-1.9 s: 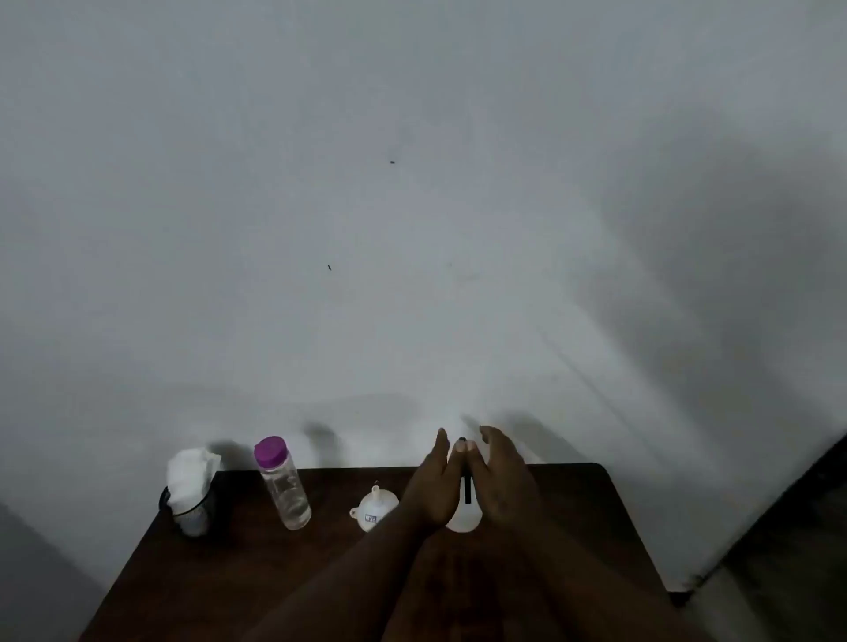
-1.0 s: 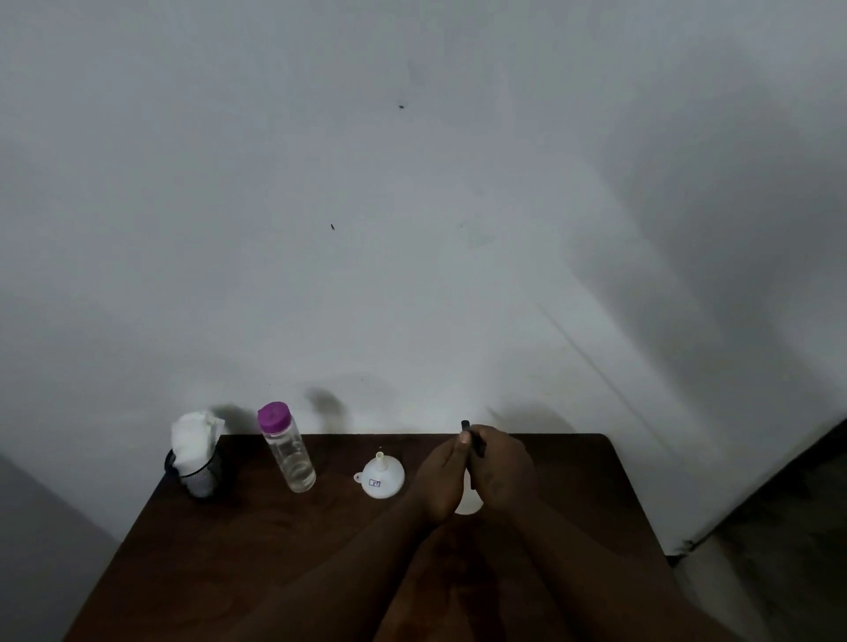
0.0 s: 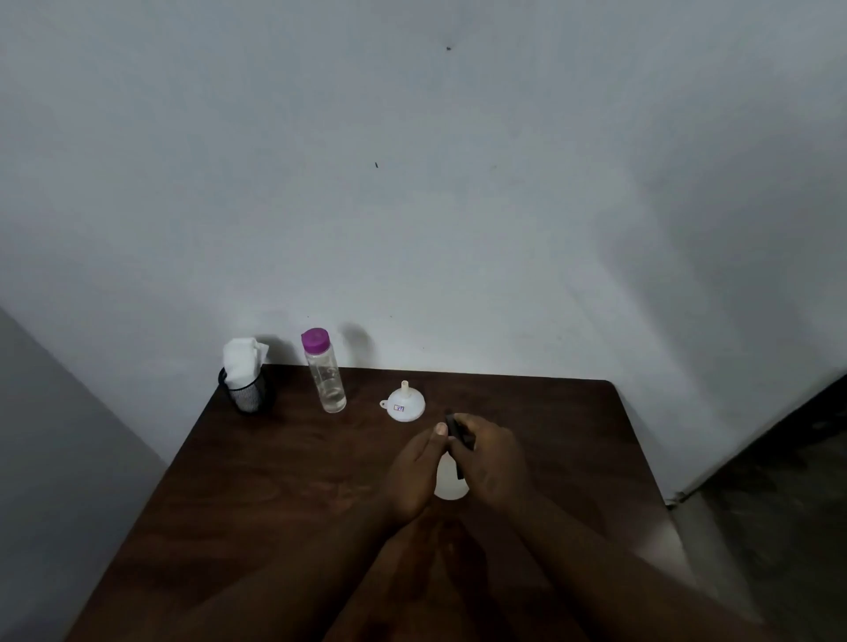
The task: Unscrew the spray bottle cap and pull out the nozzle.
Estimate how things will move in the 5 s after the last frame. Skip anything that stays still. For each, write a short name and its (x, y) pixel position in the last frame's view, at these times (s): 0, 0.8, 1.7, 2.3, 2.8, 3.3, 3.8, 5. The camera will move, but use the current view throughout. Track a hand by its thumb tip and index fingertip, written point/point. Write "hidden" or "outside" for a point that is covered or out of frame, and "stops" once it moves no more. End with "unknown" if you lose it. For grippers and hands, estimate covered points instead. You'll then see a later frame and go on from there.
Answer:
white plastic spray bottle body: (450, 483) (418, 536) (408, 561) (410, 574) (412, 578) (420, 569) stops
black spray nozzle with tube: (459, 433) (423, 485) (413, 516) (396, 512) (399, 515) (400, 516) (401, 517) (404, 509)
left hand: (444, 428)/(469, 435) (405, 491)/(433, 496) (416, 550)/(399, 509) (401, 545)/(406, 512) (390, 543)/(405, 524) (323, 535)/(323, 531) (370, 518)/(395, 512) (406, 540)/(398, 517)
right hand: (448, 433)/(450, 414) (418, 488)/(413, 466) (407, 532)/(402, 512) (409, 510)/(408, 504) (388, 538)/(407, 497) (396, 545)/(405, 509) (395, 543)/(405, 512) (393, 523)/(411, 499)

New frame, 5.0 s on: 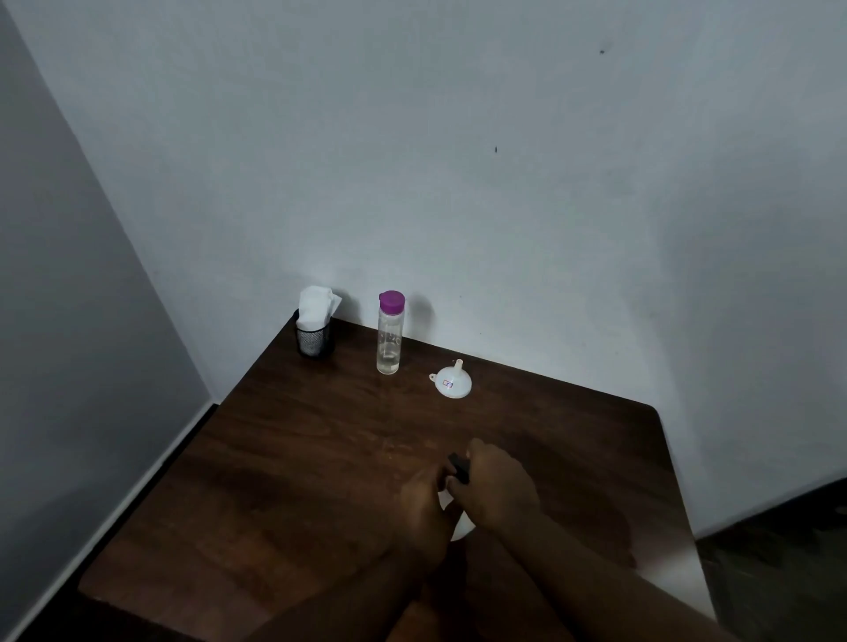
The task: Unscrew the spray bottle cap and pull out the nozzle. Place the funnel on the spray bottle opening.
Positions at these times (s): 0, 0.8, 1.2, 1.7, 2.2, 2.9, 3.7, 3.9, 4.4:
white plastic spray bottle body: (459, 523) (462, 510) (464, 511) (464, 512) (464, 513) (464, 511) (466, 507) (466, 507) (465, 499)
black spray nozzle with tube: (459, 467) (495, 446) (532, 446) (586, 467) (594, 495) (597, 576) (562, 607) (559, 608) (546, 576)
left hand: (456, 495)/(451, 474) (470, 493)/(454, 470) (481, 494)/(457, 480) (472, 502)/(460, 484) stops
right hand: (446, 478)/(465, 461) (479, 471)/(485, 451) (506, 466)/(514, 445) (554, 484)/(554, 445) (574, 514)/(579, 469) (581, 558)/(597, 558) (559, 580)/(568, 594) (557, 581)/(568, 596) (534, 481)/(540, 476)

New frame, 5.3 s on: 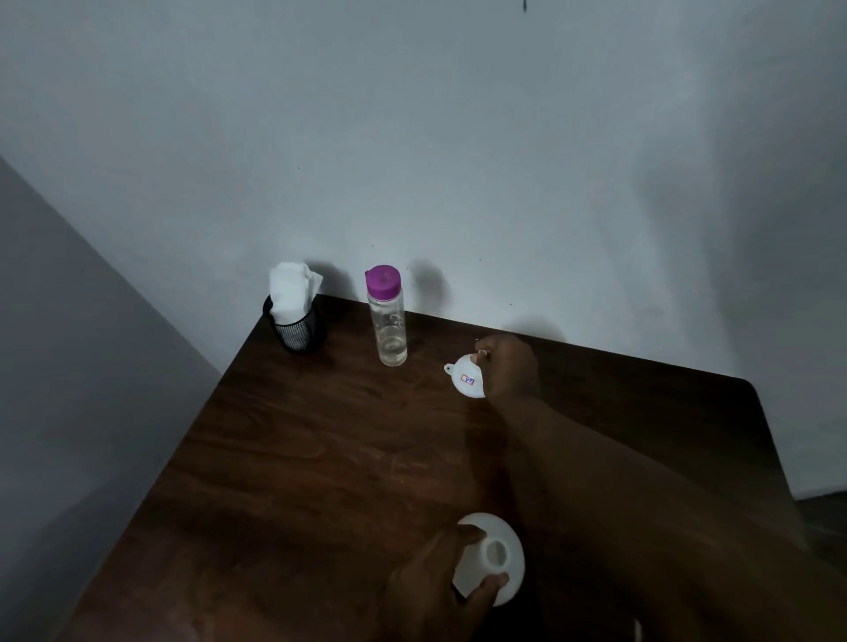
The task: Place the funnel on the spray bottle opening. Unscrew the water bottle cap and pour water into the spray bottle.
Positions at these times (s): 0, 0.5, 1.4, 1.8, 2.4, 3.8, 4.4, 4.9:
white plastic spray bottle body: (491, 560) (488, 552) (480, 537) stops
white plastic funnel: (470, 376) (471, 429) (466, 468) (468, 493) (494, 519) (499, 525) stops
left hand: (505, 586)/(479, 541) (506, 585)/(484, 547) (433, 524)/(428, 490) (429, 504)/(419, 455) (456, 524)/(456, 513) (435, 524)/(428, 508) (358, 393)/(349, 379) (377, 335)/(364, 310)
right hand: (478, 356)/(478, 349) (479, 406)/(480, 397) (507, 441)/(508, 426) (521, 463)/(511, 461) (553, 527)/(536, 522) (567, 506)/(558, 531) (439, 381)/(451, 361) (387, 328)/(409, 298)

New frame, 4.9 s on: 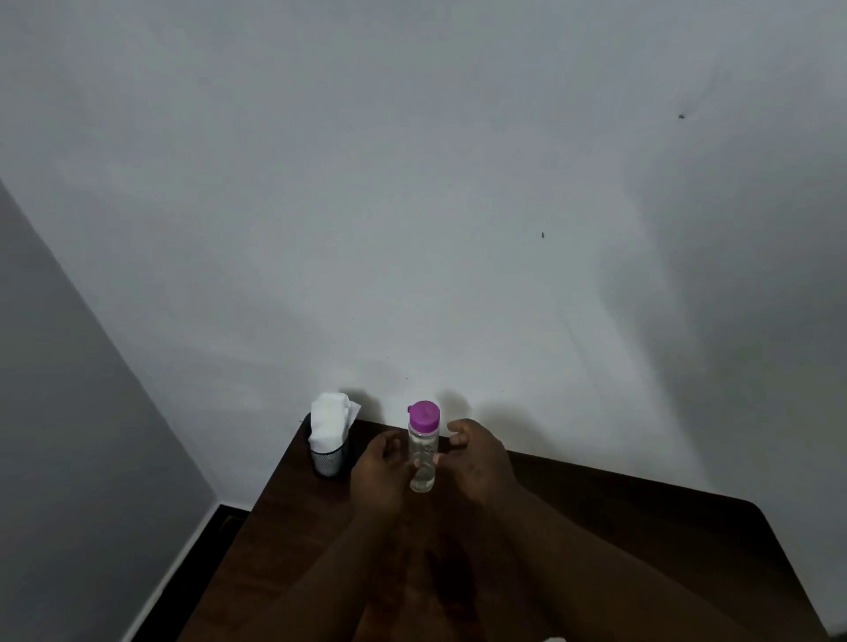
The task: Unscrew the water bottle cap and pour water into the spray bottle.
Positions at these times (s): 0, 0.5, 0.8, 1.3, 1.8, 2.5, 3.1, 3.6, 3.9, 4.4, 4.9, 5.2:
clear water bottle: (422, 459) (426, 465) (452, 487) (597, 549) outside outside outside outside outside outside outside outside
purple bottle cap: (423, 416) (428, 421) (457, 435) (630, 485) (837, 625) outside outside outside outside outside outside outside
left hand: (420, 466)/(407, 441) (427, 451)/(425, 437) (457, 470)/(451, 451) (603, 529)/(620, 489) outside/(826, 562) outside outside outside outside outside outside outside
right hand: (432, 460)/(448, 430) (425, 451)/(435, 430) (454, 479)/(459, 446) (599, 536)/(604, 477) outside/(774, 599) outside outside outside outside outside outside outside

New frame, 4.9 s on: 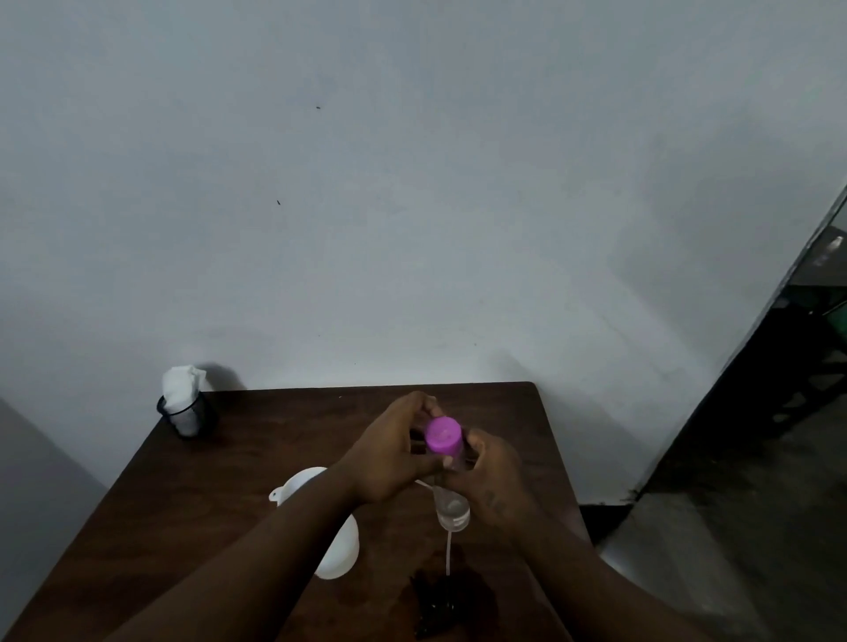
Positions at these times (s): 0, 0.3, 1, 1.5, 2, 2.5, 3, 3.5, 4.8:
clear water bottle: (450, 494) (453, 497) (451, 498) (447, 494) (448, 493) (448, 496) (450, 494) (419, 468) (347, 488)
purple bottle cap: (443, 436) (446, 440) (444, 439) (442, 433) (441, 433) (441, 435) (448, 437) (392, 407) (226, 529)
left hand: (452, 459)/(444, 411) (446, 468)/(463, 409) (458, 463)/(448, 425) (453, 476)/(462, 404) (446, 467)/(461, 394) (457, 468)/(462, 392) (435, 447)/(467, 413) (409, 423)/(400, 393) (232, 546)/(221, 493)
right hand: (425, 474)/(441, 439) (427, 481)/(441, 445) (425, 485)/(440, 448) (430, 466)/(441, 444) (425, 469)/(439, 443) (424, 471)/(439, 448) (423, 471)/(439, 444) (391, 465)/(411, 421) (336, 491)/(350, 461)

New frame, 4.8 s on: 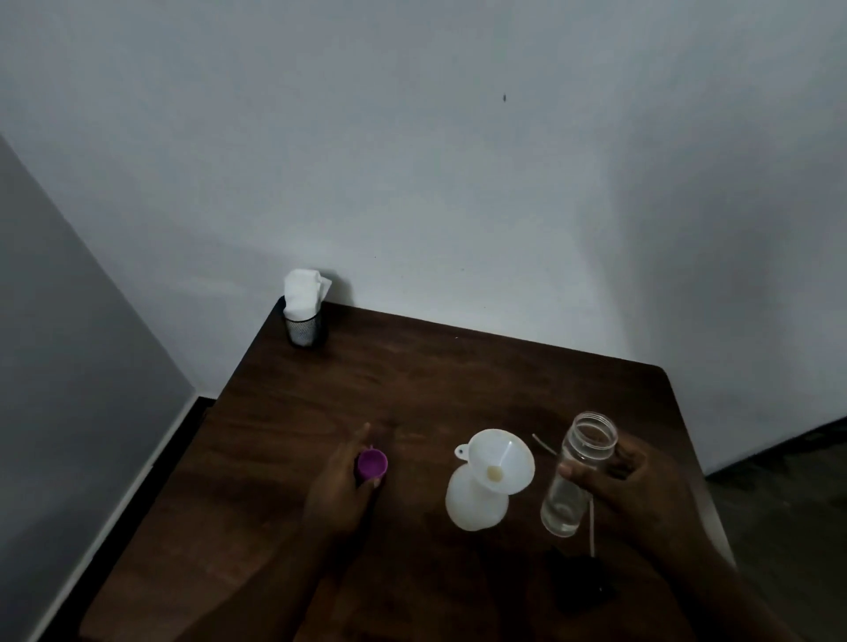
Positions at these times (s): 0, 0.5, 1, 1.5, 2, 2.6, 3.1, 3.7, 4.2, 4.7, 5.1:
clear water bottle: (576, 477) (579, 475) (580, 473) (601, 481) (616, 471) (613, 462) stops
left hand: (379, 482)/(366, 425) (391, 472)/(380, 437) (462, 436)/(466, 468) (467, 447)/(463, 472) stops
right hand: (563, 478)/(574, 445) (561, 477)/(575, 439) (555, 496)/(564, 447) (557, 502)/(557, 441) (565, 497)/(558, 440) stops

